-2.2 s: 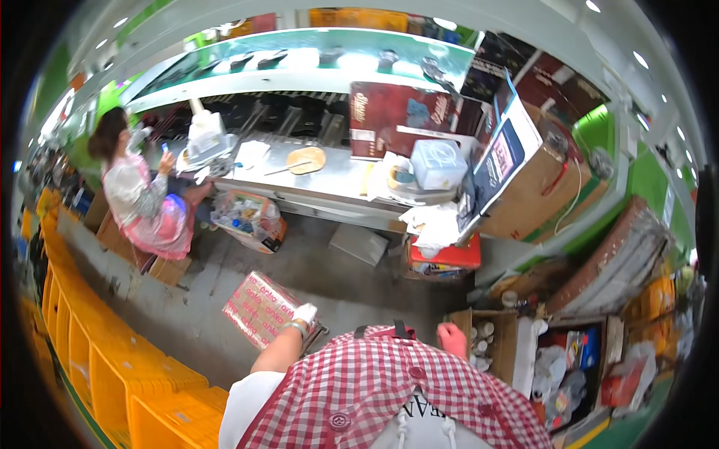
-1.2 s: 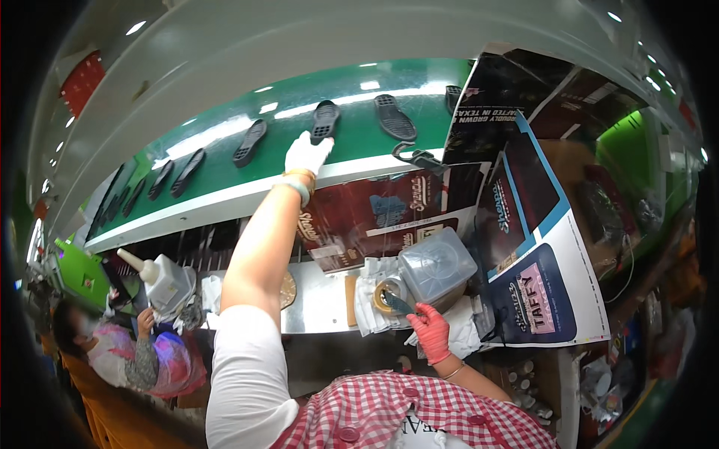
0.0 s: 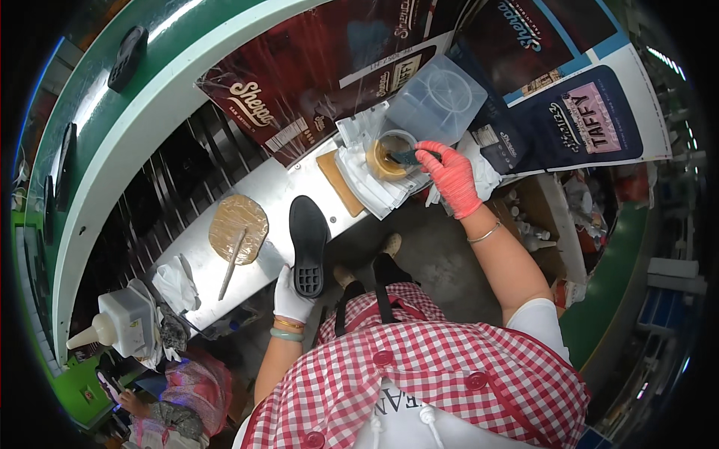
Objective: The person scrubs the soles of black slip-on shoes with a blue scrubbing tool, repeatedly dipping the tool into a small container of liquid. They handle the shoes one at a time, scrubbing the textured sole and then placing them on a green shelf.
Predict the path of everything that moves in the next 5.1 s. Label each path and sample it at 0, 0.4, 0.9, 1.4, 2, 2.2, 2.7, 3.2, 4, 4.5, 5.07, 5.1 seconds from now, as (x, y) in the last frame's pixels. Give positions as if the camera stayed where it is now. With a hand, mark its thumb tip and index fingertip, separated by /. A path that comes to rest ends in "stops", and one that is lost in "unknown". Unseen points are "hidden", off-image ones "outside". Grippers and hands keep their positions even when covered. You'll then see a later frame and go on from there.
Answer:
blue scrubbing brush: (409, 157) (410, 160) (362, 210) (347, 240) (334, 280) (332, 288) (314, 299) (301, 308) (417, 166) (409, 161) (310, 273) (308, 275)
black shoe sole: (308, 245) (308, 245) (310, 232) (316, 226) (311, 221) (317, 223) (344, 270) (348, 281) (276, 243) (296, 257) (284, 235) (284, 235)
left hand: (287, 267)/(306, 261) (290, 258)/(308, 245) (257, 254)/(311, 229) (254, 255)/(307, 219) (251, 250)/(298, 215) (257, 247)/(307, 219) (283, 242)/(339, 243) (314, 263)/(343, 268) (249, 264)/(262, 238) (270, 274)/(297, 262) (248, 290)/(284, 247) (250, 292)/(285, 248)
right hand: (420, 155)/(418, 148) (422, 154)/(419, 150) (392, 183)/(379, 182) (374, 213)/(361, 214) (350, 259)/(341, 256) (344, 269)/(336, 264) (309, 273)/(313, 274) (291, 293)/(293, 289) (435, 155)/(430, 150) (427, 148)/(422, 147) (337, 247)/(322, 240) (336, 250)/(320, 242)

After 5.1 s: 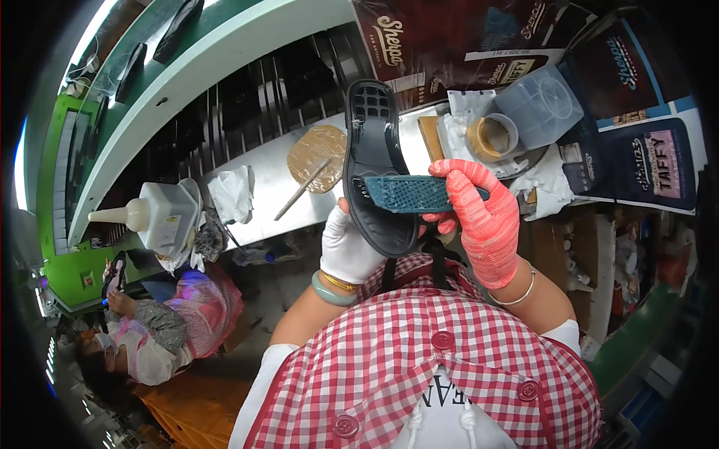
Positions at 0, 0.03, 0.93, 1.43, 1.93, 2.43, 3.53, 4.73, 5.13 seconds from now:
blue scrubbing brush: (418, 194) (416, 194) (444, 142) (423, 211) (414, 240) (390, 238) (438, 238) (598, 148) (563, 185)
black shoe sole: (379, 168) (379, 168) (387, 183) (385, 177) (398, 183) (400, 225) (410, 236) outside outside
left hand: (340, 197)/(386, 172) (343, 199)/(387, 173) (366, 245)/(405, 197) (347, 209)/(398, 188) (346, 193)/(396, 180) (376, 200)/(411, 207) (391, 198)/(406, 221) outside outside
right hand: (457, 175)/(437, 169) (456, 176)/(436, 169) (482, 129)/(462, 126) (455, 188)/(437, 189) (438, 221)/(425, 221) (399, 217)/(395, 222) (449, 221)/(447, 222) (623, 203)/(619, 177) (580, 206)/(579, 192)

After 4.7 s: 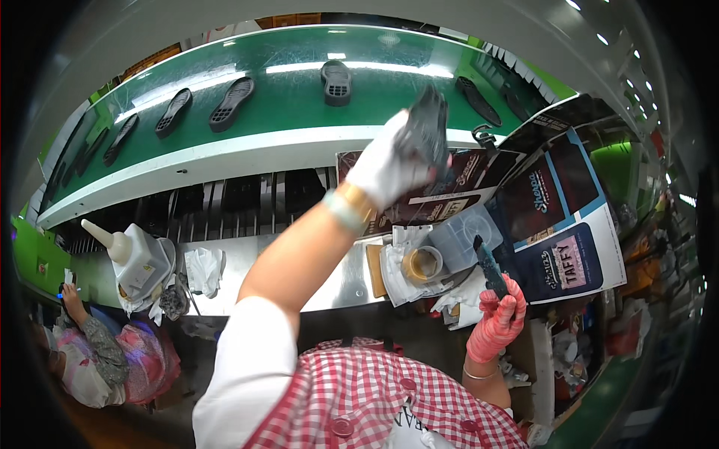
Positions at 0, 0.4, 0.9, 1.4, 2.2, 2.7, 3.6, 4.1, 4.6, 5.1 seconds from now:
blue scrubbing brush: (490, 267) (470, 296) (448, 279) (433, 267) (365, 291) (350, 316) (336, 316) (366, 322) (435, 272) (424, 278)
black shoe sole: (425, 132) (432, 102) (432, 102) hidden hidden hidden hidden hidden hidden hidden
black shoe sole: (336, 82) (340, 77) (304, 172) (336, 288) (336, 287) (336, 277) (346, 324) (341, 327) (311, 307) (319, 293)
left hand: (405, 115)/(431, 125) (354, 97)/(329, 92) (327, 260)/(313, 192) (320, 299)/(335, 288) (291, 286)/(334, 277) (292, 278)/(332, 266) (337, 284)/(363, 305) (327, 288)/(352, 319) (285, 300)/(312, 303) (292, 300)/(320, 300)
right hand: (510, 300)/(508, 283) (484, 310)/(484, 300) (463, 277)/(459, 275) (446, 264)/(443, 263) (387, 278)/(376, 276) (366, 306)/(358, 303) (335, 298)/(335, 303) (379, 305)/(375, 310) (447, 267)/(446, 266) (448, 271)/(441, 271)

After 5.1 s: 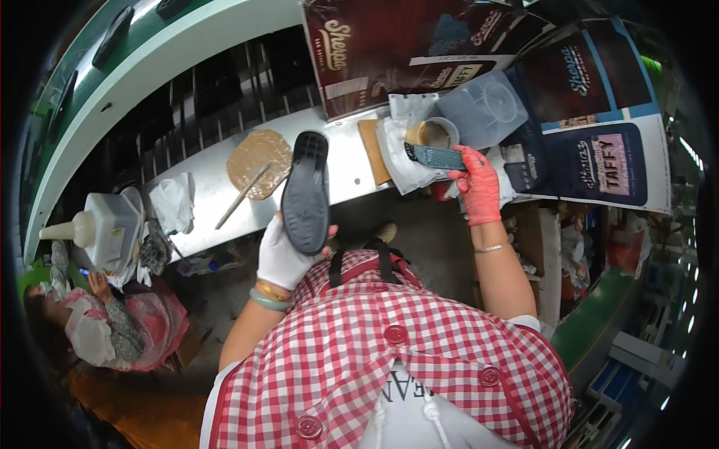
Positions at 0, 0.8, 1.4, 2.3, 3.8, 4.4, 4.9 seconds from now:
blue scrubbing brush: (437, 158) (369, 173) (370, 194) (339, 240) (308, 226) (541, 146) (513, 179)
black shoe sole: (306, 193) (328, 174) (330, 181) (358, 211) (335, 224) (368, 31) outside
black shoe sole: (174, 7) (174, 7) (174, 7) (174, 7) (174, 7) (174, 7) outside
left hand: (273, 211)/(308, 202) (292, 223)/(341, 195) (294, 228)/(345, 204) (305, 196)/(352, 204) (305, 192)/(334, 220) outside/(377, 7) outside
right hand: (468, 149)/(457, 149) (402, 161)/(388, 151) (404, 169)/(385, 170) (351, 211)/(345, 217) (347, 238)/(333, 221) (574, 201)/(565, 168) (535, 200)/(529, 185)

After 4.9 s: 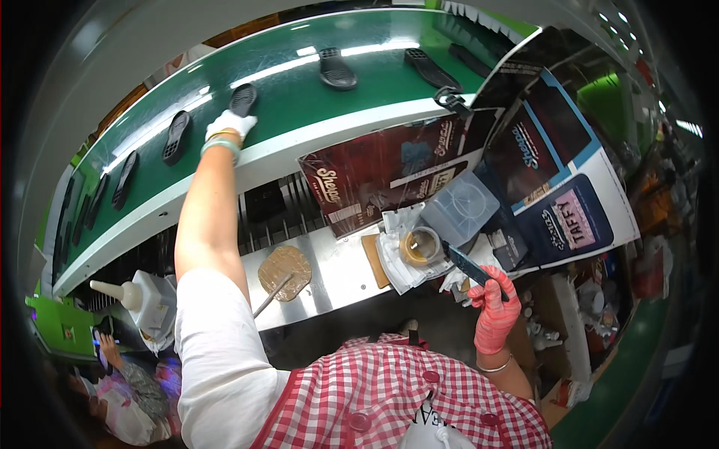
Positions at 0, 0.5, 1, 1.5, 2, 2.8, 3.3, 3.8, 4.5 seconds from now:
blue scrubbing brush: (471, 268) (436, 252) (430, 249) (367, 290) (348, 305) (329, 326) (318, 330) (361, 326) (428, 249)
black shoe sole: (242, 102) (252, 230) (321, 294) (327, 294) (323, 294) (329, 309) (330, 333) (335, 330) (322, 314)
left hand: (251, 117)/(232, 115) (261, 278)/(257, 233) (305, 302)/(328, 295) (284, 302)/(325, 288) (278, 302)/(321, 282) (297, 284)/(346, 286) (329, 301)/(349, 307) (326, 298)/(353, 316) (300, 320)/(325, 319)
right hand: (492, 280)/(488, 269) (451, 248)/(449, 246) (441, 242)/(440, 241) (389, 272)/(378, 273) (365, 289)/(356, 289) (333, 305)/(333, 310) (309, 318)/(316, 316) (372, 311)/(370, 312) (436, 245)/(436, 241)

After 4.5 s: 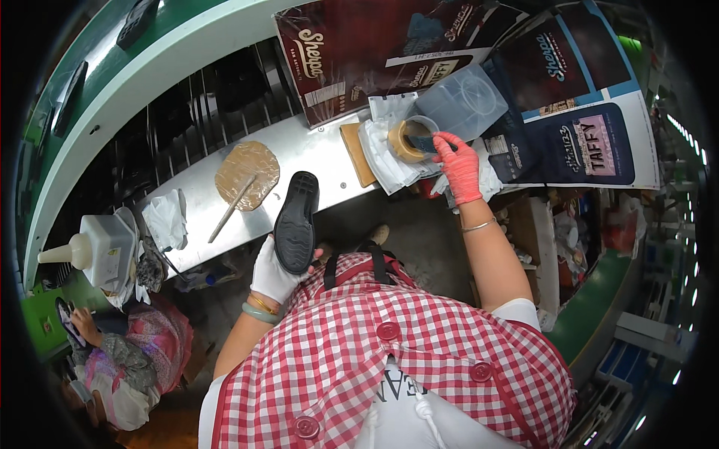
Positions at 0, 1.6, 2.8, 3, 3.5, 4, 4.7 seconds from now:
blue scrubbing brush: (425, 144) (327, 179) (288, 248) (302, 242) (332, 229) (336, 223) (476, 115)
black shoe sole: (295, 222) (298, 187) (320, 237) (327, 237) (330, 237) (324, 230) outside
left hand: (269, 233)/(299, 229) (263, 239)/(310, 206) (280, 216)/(317, 225) (287, 212)/(316, 221) (291, 263)/(305, 214) (284, 212)/(312, 223) outside
right hand: (436, 139)/(434, 136) (357, 152)/(340, 153) (284, 228)/(288, 227) (299, 223)/(303, 222) (334, 212)/(335, 212) (366, 213)/(357, 202) (530, 160)/(510, 128)

